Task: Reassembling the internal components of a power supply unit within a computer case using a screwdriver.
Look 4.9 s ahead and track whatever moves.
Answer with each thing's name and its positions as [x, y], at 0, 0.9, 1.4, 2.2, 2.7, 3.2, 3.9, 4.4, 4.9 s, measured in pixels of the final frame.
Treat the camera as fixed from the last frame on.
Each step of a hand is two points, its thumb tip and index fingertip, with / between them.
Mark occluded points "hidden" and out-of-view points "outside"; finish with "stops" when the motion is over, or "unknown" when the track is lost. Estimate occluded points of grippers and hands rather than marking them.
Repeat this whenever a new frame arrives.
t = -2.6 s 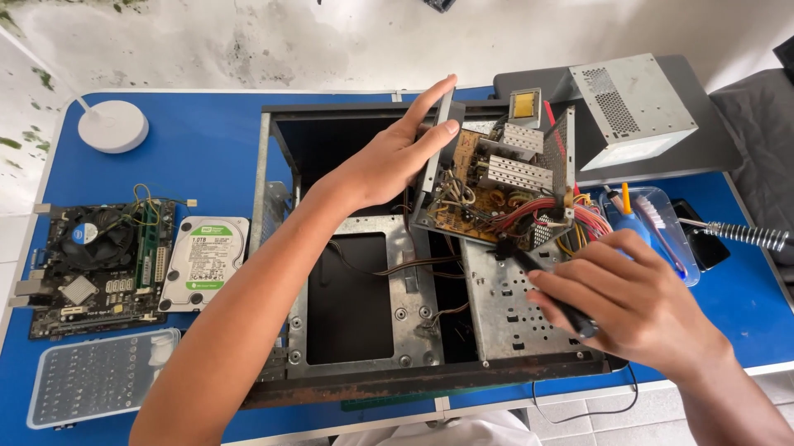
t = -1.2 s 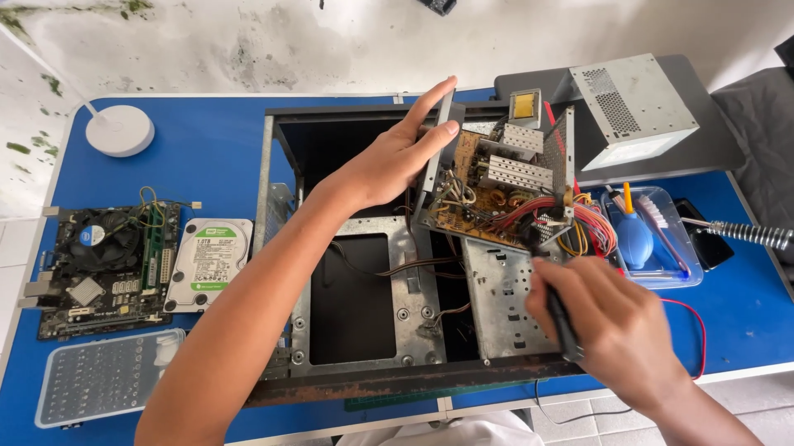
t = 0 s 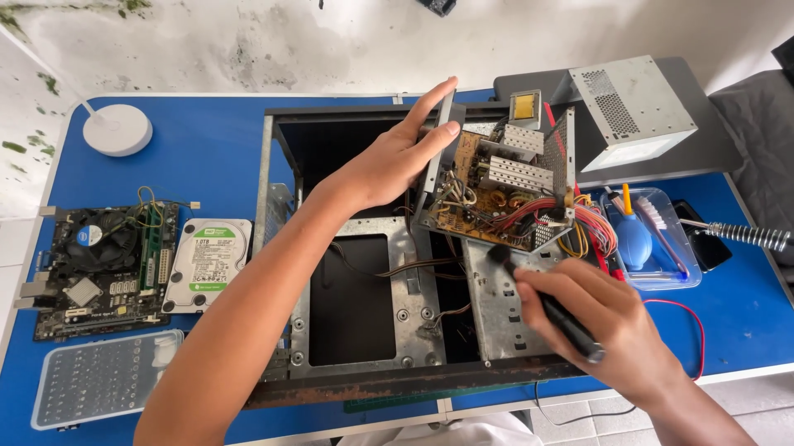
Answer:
black cleaning brush: [550, 305] [587, 235] [596, 216] [512, 198] [553, 170] [555, 181] [520, 180] [535, 178] [524, 180]
right hand: [523, 300]/[523, 286] [549, 232]/[543, 216] [560, 200]/[570, 199] [480, 208]/[495, 208] [508, 179]/[509, 185] [520, 193]/[524, 186] [490, 198]/[484, 177] [495, 194]/[488, 189] [493, 190]/[495, 189]

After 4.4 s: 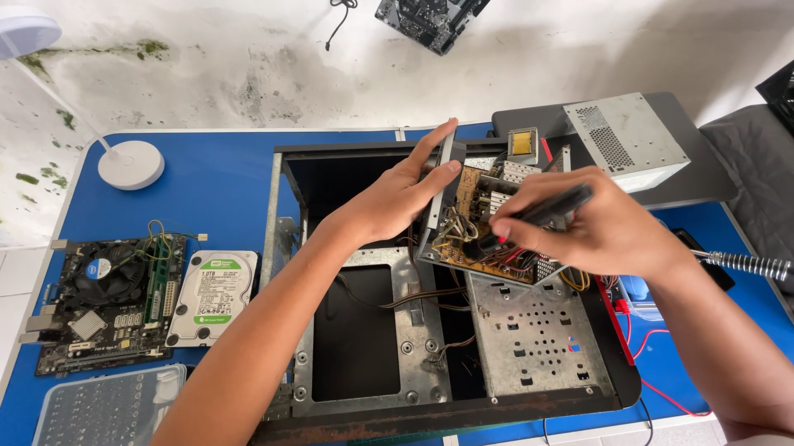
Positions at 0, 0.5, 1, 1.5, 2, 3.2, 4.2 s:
black cleaning brush: [536, 214] [525, 216] [506, 172] [499, 158] [499, 162] [560, 162] [580, 167]
right hand: [498, 229]/[491, 224] [496, 225]/[497, 224] [477, 182]/[475, 185] [474, 171]/[476, 168] [476, 178]/[475, 173] [525, 168]/[530, 172] [543, 172]/[559, 181]

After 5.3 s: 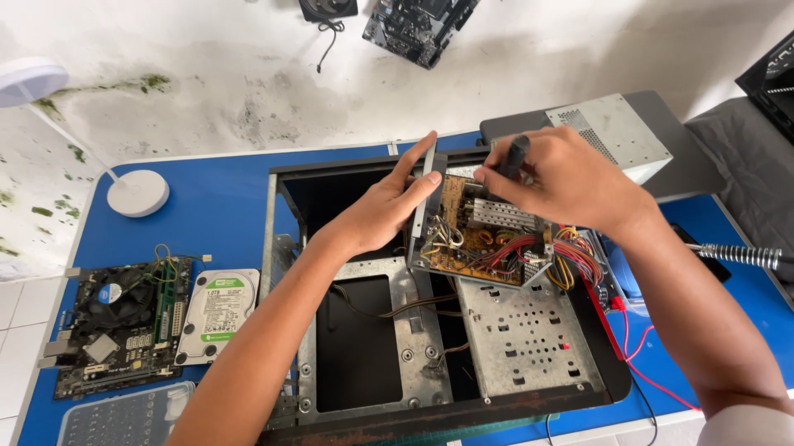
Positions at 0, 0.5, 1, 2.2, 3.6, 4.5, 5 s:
black cleaning brush: [510, 161] [500, 172] [487, 172] [483, 166] [485, 151] [483, 169] [482, 163]
right hand: [479, 176]/[490, 181] [471, 175]/[478, 176] [465, 178]/[470, 180] [458, 169]/[463, 176] [458, 163]/[459, 162] [459, 186]/[456, 191] [459, 176]/[457, 181]

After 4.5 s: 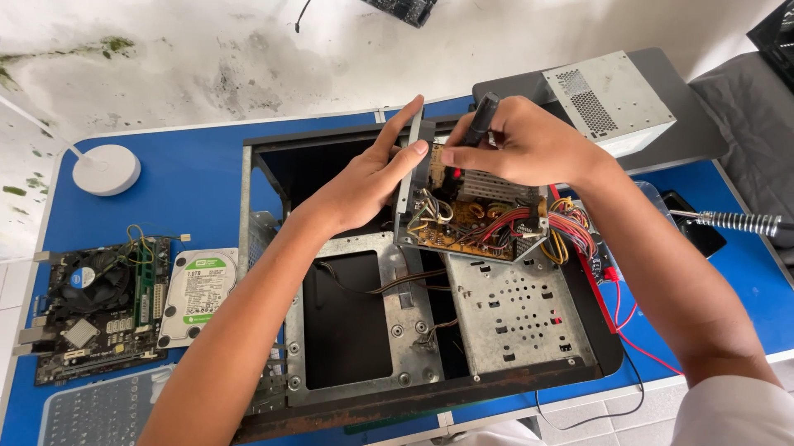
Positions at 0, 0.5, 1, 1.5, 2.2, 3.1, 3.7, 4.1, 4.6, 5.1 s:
black cleaning brush: [473, 136] [471, 130] [472, 151] [508, 205] [486, 233] [600, 175] [574, 156] [560, 155] [563, 139] [634, 144]
open power supply unit: [473, 192] [474, 189] [472, 192] [469, 190] [470, 187] [475, 190] [476, 190] [473, 183] stops
left hand: [422, 148]/[422, 104] [422, 147]/[423, 102] [421, 145]/[421, 99] [421, 143]/[418, 96] [422, 145]/[421, 97] [423, 141]/[397, 98] [436, 178]/[419, 137] [427, 165]/[422, 139] [425, 147]/[424, 147] [421, 132]/[398, 125]
right hand: [446, 156]/[443, 162] [446, 145]/[444, 151] [448, 162]/[446, 170] [465, 228]/[463, 235] [446, 242]/[456, 252] [582, 177]/[568, 169] [523, 267]/[556, 159] [512, 252]/[542, 157] [513, 237]/[543, 143] [623, 160]/[612, 156]

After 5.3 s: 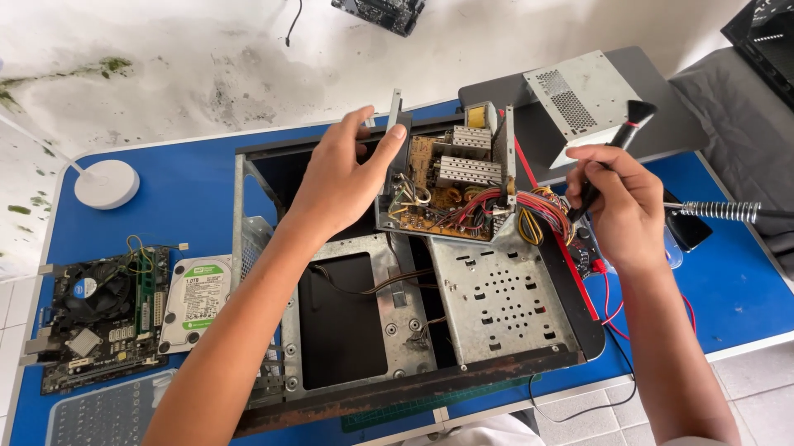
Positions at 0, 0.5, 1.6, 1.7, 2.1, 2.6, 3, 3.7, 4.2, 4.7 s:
black cleaning brush: [608, 161] [593, 169] [602, 193] [603, 186] [594, 177] [610, 165] [589, 173] [645, 168] [664, 165] [668, 157]
open power supply unit: [449, 176] [455, 178] [476, 155] stops
bundle of multicolored power cables: [546, 214] [546, 214] [588, 194] [595, 196] [597, 189] [617, 190] [600, 200] [661, 180] [678, 169] [667, 157]
left hand: [400, 131]/[374, 110] [451, 134]/[424, 96] [525, 215]/[539, 194] [535, 214]/[553, 191] [553, 212]/[570, 185] [550, 212]/[564, 191] [551, 209]/[562, 193] [559, 206]/[564, 189] [631, 246]/[610, 241] [742, 265]/[668, 206]
right hand: [590, 167]/[569, 157] [593, 150]/[569, 139] [540, 250]/[562, 176] [535, 247]/[562, 166] [564, 223]/[568, 183] [574, 215]/[577, 170] [560, 225]/[565, 184] [625, 207]/[617, 177] [633, 197]/[625, 178] [636, 197]/[630, 171]

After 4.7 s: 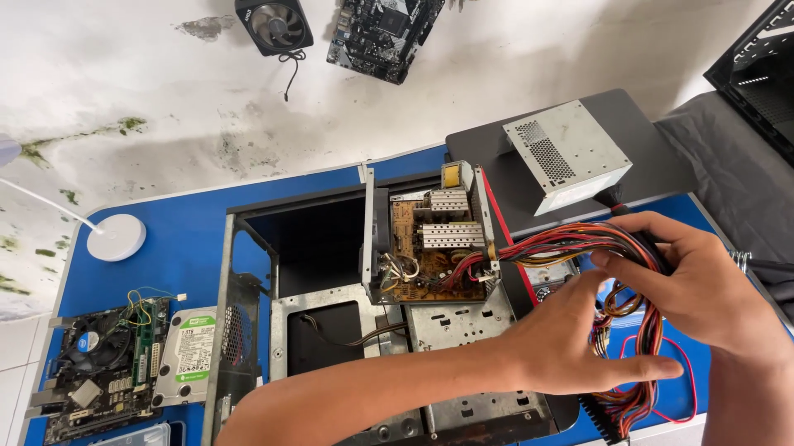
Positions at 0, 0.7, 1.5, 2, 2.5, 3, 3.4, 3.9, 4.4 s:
black cleaning brush: [630, 223] [748, 207] [598, 307] [570, 321] [590, 335] [626, 279] [585, 208] [564, 202] [551, 191]
bundle of multicolored power cables: [608, 242] [600, 259] [587, 245] [578, 244] [583, 249] [577, 242] [568, 249] [564, 259] [583, 253]
left hand: [669, 365]/[627, 277] [655, 295]/[648, 292] [614, 281]/[603, 294] [626, 279]/[609, 296] [633, 299]/[649, 314] [650, 277]/[638, 280] [630, 285]/[637, 284] [636, 269]/[631, 292] [635, 271]/[628, 292]
right hand: [601, 261]/[597, 234] [741, 232]/[713, 180] [572, 304]/[561, 280] [543, 320]/[550, 298] [566, 314]/[574, 298] [596, 263]/[595, 257] [564, 204]/[573, 206] [529, 200]/[540, 212] [525, 182]/[535, 194]

